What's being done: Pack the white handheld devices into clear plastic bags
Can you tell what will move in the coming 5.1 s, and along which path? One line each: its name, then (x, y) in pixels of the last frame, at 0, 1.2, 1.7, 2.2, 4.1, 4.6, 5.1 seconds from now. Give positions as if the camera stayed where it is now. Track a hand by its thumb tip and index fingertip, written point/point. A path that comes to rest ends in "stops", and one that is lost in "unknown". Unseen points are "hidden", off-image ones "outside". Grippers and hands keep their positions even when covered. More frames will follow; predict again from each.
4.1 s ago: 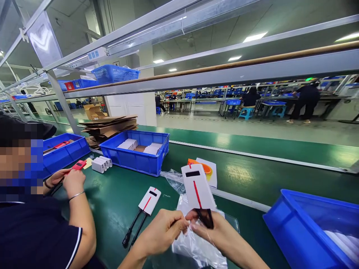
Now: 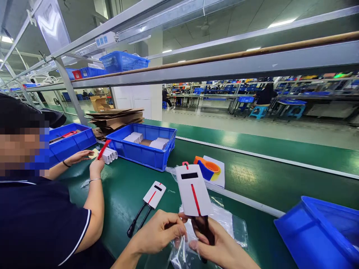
clear plastic bag: (182, 247) (155, 222) (157, 220) (162, 211) (167, 234) stops
left hand: (187, 228)/(184, 243) (157, 198)/(159, 212) (161, 198)/(162, 212) (158, 196)/(160, 206) (165, 209)/(168, 217) (167, 212)/(170, 219) (183, 256)/(180, 208)

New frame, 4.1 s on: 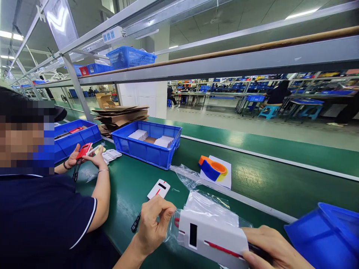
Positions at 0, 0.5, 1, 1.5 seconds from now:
clear plastic bag: (173, 233) (174, 236) (175, 234) (195, 233)
left hand: (171, 208)/(174, 215) (174, 211)/(176, 218) (189, 255)/(187, 207) (203, 251)/(210, 210)

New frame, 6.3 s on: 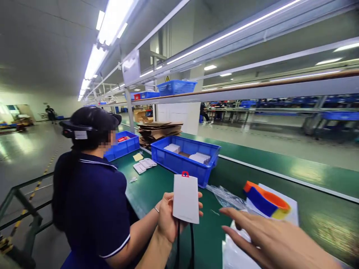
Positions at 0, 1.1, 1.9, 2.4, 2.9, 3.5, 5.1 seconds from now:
white handheld device with red stripe and black cables: (186, 198) outside outside outside outside outside hidden
clear plastic bag: hidden outside outside outside outside (275, 258) (253, 248)
left hand: (176, 191)/(195, 190) (266, 259)/(260, 247) (253, 243)/(260, 247) (250, 239)/(259, 244) (253, 257)/(258, 255) (246, 222)/(240, 222) (256, 240)/(243, 241)

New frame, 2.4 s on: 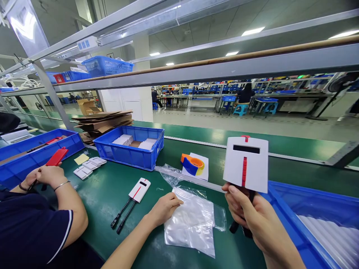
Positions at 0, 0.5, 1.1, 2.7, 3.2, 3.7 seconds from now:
white handheld device with red stripe and black cables: (246, 164) (238, 164) (233, 164) hidden hidden (176, 184)
clear plastic bag: (190, 220) (189, 221) (186, 217) (172, 219) (173, 224) (172, 227)
left hand: (178, 205)/(184, 204) (180, 218)/(183, 215) (169, 197)/(166, 199) (172, 212)/(166, 216) (179, 232)/(173, 233) (171, 219)/(167, 216)
right hand: (227, 185)/(225, 191) (221, 186)/(220, 192) (213, 185)/(216, 198) unknown

